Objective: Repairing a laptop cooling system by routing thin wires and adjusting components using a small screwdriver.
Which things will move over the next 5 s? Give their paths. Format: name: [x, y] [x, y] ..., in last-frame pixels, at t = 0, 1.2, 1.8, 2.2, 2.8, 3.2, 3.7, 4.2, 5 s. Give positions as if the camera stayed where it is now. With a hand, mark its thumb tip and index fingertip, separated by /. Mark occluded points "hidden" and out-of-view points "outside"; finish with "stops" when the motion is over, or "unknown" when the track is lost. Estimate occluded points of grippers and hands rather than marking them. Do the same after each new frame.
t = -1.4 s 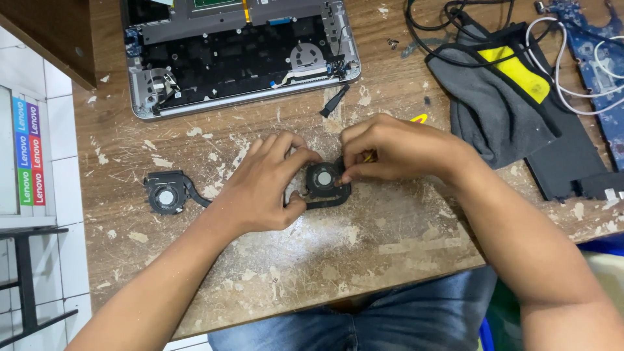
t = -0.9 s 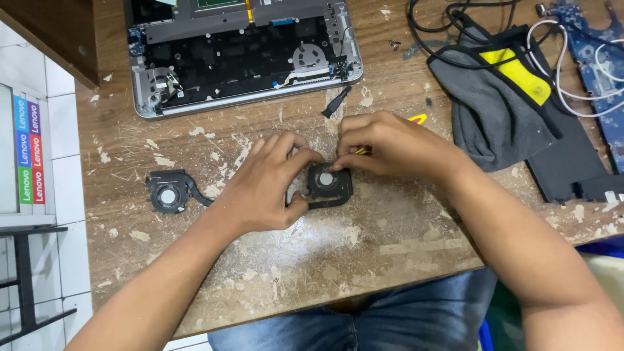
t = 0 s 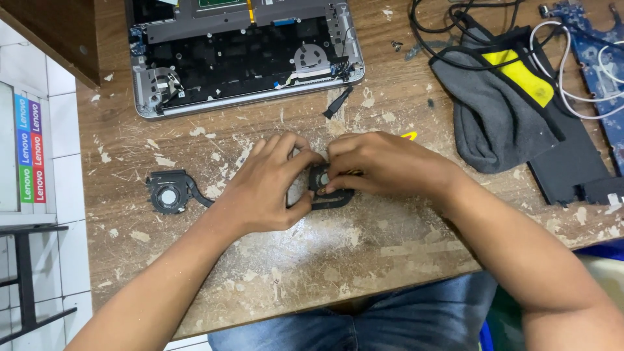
yellow toothbrush: [367, 166] [374, 155] [366, 166] [363, 157] [382, 140] [387, 138] [385, 139] [380, 145] [389, 147]
left hand: [306, 198]/[318, 167] [312, 197]/[317, 170] [312, 196]/[316, 170] [312, 198]/[316, 166] [314, 196]/[314, 171] [308, 188]/[312, 179] [305, 188]/[311, 179] [331, 216]/[326, 158] [328, 213]/[325, 164]
right hand: [334, 190]/[335, 186] [348, 176]/[348, 174] [337, 188]/[340, 187] [330, 176]/[336, 171] [336, 143]/[346, 150] [338, 142]/[350, 147] [338, 141]/[350, 147] [343, 158]/[359, 156] [357, 177]/[368, 168]

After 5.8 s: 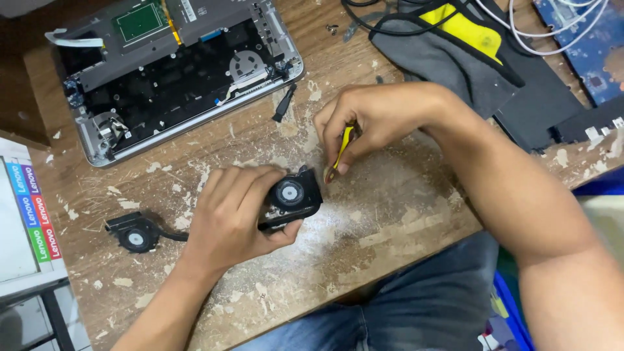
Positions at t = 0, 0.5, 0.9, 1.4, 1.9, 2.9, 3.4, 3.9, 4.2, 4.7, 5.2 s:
dual-fan laptop heatsink assembly: [216, 216] [200, 232] [179, 242] [176, 241] [190, 227] [194, 223] [189, 222] stops
yellow toothbrush: [346, 139] [334, 162] [319, 166] [319, 171] [317, 166] [328, 156] [326, 153] [330, 152] [326, 158] [326, 158] [324, 169]
left hand: [304, 217]/[286, 173] [304, 221]/[297, 189] [290, 207]/[294, 193] [297, 211]/[298, 201] [302, 216]/[303, 202] [305, 215]/[308, 200] [305, 214]/[307, 201] [305, 213]/[307, 200] stops
right hand: [336, 179]/[331, 175] [332, 203]/[324, 196] [317, 203]/[311, 200] [326, 218]/[318, 206] [320, 215]/[316, 205] [328, 190]/[324, 184] [324, 193]/[322, 186] [330, 191]/[327, 185] [325, 200]/[323, 191] [323, 203]/[324, 195] [322, 217]/[324, 206]

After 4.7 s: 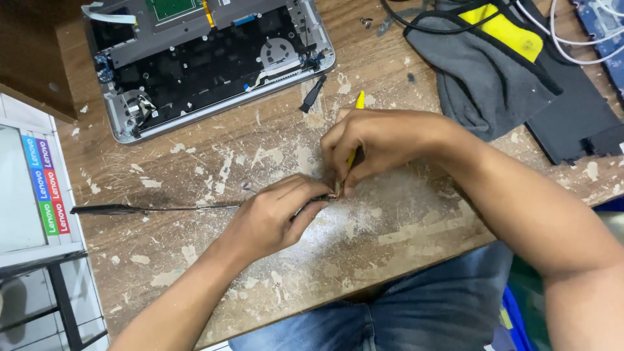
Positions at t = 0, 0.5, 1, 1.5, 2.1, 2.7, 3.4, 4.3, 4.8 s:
left hand: [324, 204]/[334, 195] [326, 203]/[334, 193] [325, 201]/[333, 191] [321, 200]/[333, 190] [325, 201]/[335, 190] [319, 195]/[328, 182] stops
right hand: [344, 200]/[347, 191] [342, 214]/[346, 202] [338, 208]/[345, 200] [347, 192]/[348, 181] [343, 212]/[345, 201] [341, 193]/[345, 179] [338, 198]/[343, 185] [336, 190]/[341, 181] [339, 205]/[338, 194]

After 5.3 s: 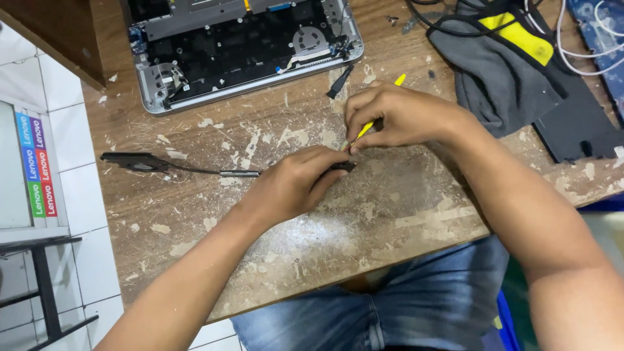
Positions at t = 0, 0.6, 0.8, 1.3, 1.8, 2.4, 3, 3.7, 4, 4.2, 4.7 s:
dual-fan laptop heatsink assembly: [232, 173] [226, 179] [229, 181] [235, 183] [236, 184] [235, 181] [248, 173] [246, 165] stops
yellow toothbrush: [370, 124] [355, 111] [355, 111] [355, 111] [355, 111] [355, 111] [389, 120] [398, 130] [390, 134] [384, 143] [383, 144]
left hand: [339, 174]/[351, 162] [332, 169]/[342, 157] [332, 169]/[342, 161] [338, 173]/[347, 165] [339, 174]/[350, 165] [343, 173]/[354, 161] [359, 175]/[363, 160] [347, 182]/[353, 175] [348, 188]/[354, 181] [348, 190]/[355, 184] [346, 190]/[352, 187]
right hand: [351, 154]/[352, 148] [291, 26]/[302, 15] [284, 26]/[295, 18] [308, 55]/[320, 52] [309, 51]/[327, 52] [328, 40]/[352, 51] [374, 129]/[368, 124] [379, 166]/[376, 159] [374, 174]/[371, 162] [369, 184]/[367, 173] [369, 186]/[366, 172]

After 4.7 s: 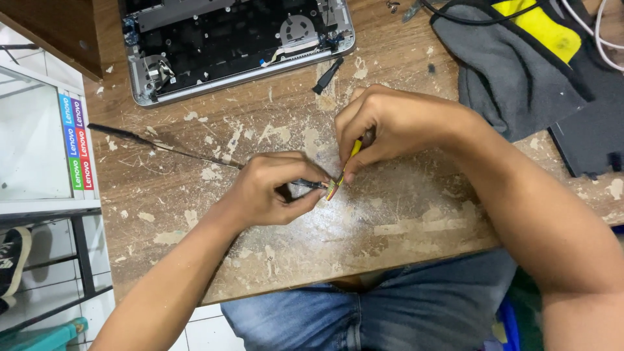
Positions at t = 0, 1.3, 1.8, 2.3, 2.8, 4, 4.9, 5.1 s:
dual-fan laptop heatsink assembly: [213, 159] [213, 159] [213, 160] [212, 161] [211, 161] [225, 173] stops
yellow toothbrush: [357, 147] [358, 147] [361, 137] [354, 147] [358, 139] [374, 121] [367, 141] [363, 141]
left hand: [320, 193]/[326, 190] [322, 191]/[327, 188] [321, 190]/[329, 182] [317, 185]/[330, 177] [318, 182]/[328, 173] [320, 176]/[324, 175] [318, 182]/[319, 138] [326, 183]/[320, 136]
right hand: [342, 190]/[341, 175] [341, 192]/[341, 178] [345, 176]/[344, 164] [342, 185]/[339, 173] [344, 174]/[348, 162] [355, 138]/[361, 142] [340, 161]/[348, 166] [337, 161]/[334, 167]

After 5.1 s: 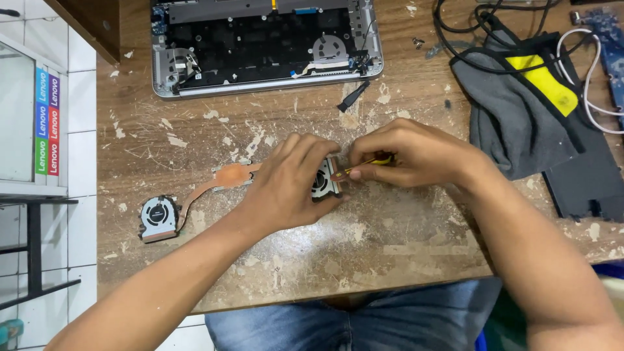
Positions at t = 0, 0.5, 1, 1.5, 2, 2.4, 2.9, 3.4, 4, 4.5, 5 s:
yellow toothbrush: [380, 160] [369, 153] [372, 151] [370, 152] [373, 158] [375, 174] [375, 154] [367, 151] [363, 155] [346, 165] [354, 162]
left hand: [336, 196]/[338, 150] [343, 206]/[337, 140] [345, 202]/[336, 133] [342, 200]/[337, 136] [342, 199]/[336, 134] [342, 200]/[341, 139] [339, 213]/[335, 141] [316, 200]/[320, 154] [304, 198]/[322, 148] [303, 197]/[322, 149] [303, 198]/[322, 157]
right hand: [354, 176]/[351, 181] [346, 162]/[344, 162] [342, 161]/[344, 161] [341, 161]/[339, 161] [348, 171]/[347, 171] [354, 191]/[353, 192] [352, 168]/[353, 166] [344, 158]/[342, 157] [339, 161]/[341, 166] [323, 171]/[326, 175] [335, 170]/[339, 174]

